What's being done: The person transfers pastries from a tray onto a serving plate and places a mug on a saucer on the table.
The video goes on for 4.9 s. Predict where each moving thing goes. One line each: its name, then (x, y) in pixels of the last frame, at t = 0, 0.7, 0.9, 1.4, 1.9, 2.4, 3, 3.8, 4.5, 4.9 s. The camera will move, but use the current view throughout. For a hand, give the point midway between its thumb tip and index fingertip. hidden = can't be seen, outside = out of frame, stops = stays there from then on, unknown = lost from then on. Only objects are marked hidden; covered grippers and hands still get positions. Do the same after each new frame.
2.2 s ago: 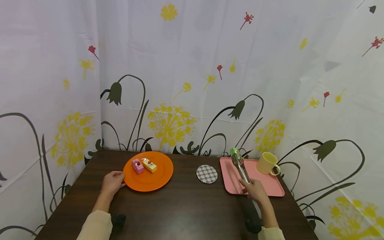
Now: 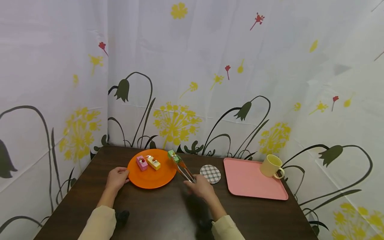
green cake slice: (173, 156) (165, 162) stops
metal tongs: (190, 177) (184, 177) (184, 177) (184, 177) (184, 178) (185, 178) (192, 180) (207, 183) (230, 188) (238, 192)
right hand: (179, 181) (175, 183) (174, 183) (174, 182) (176, 180) (175, 179) (179, 180) (196, 179) (218, 185) (226, 188)

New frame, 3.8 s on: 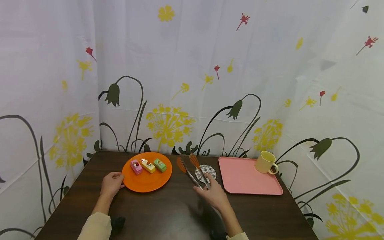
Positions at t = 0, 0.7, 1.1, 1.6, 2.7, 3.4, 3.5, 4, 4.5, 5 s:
metal tongs: (202, 183) (225, 187) (233, 190) (246, 195) (264, 204) (262, 206) stops
right hand: (191, 180) (213, 185) (221, 187) (234, 192) (254, 203) (252, 206) (252, 206) (251, 207) (252, 207) (253, 203)

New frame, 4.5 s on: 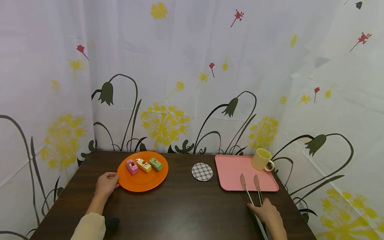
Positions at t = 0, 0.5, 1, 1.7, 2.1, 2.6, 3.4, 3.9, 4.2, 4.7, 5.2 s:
left hand: (112, 174) (107, 172) (127, 153) (171, 157) (180, 162) (183, 165) stops
right hand: (248, 204) (249, 201) (263, 185) (265, 163) (263, 157) (264, 159) (260, 162) (258, 163) stops

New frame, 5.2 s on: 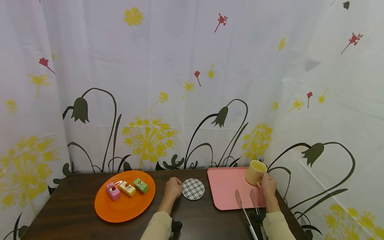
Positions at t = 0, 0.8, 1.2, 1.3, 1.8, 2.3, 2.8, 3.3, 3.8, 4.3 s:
yellow mug: (256, 173) (256, 177) (257, 176) (257, 175) (253, 170) (245, 168) (227, 170) (214, 174) (202, 179) (197, 181)
right hand: (254, 175) (258, 176) (259, 176) (259, 176) (255, 170) (249, 170) (232, 171) (218, 173) (206, 178) (202, 181)

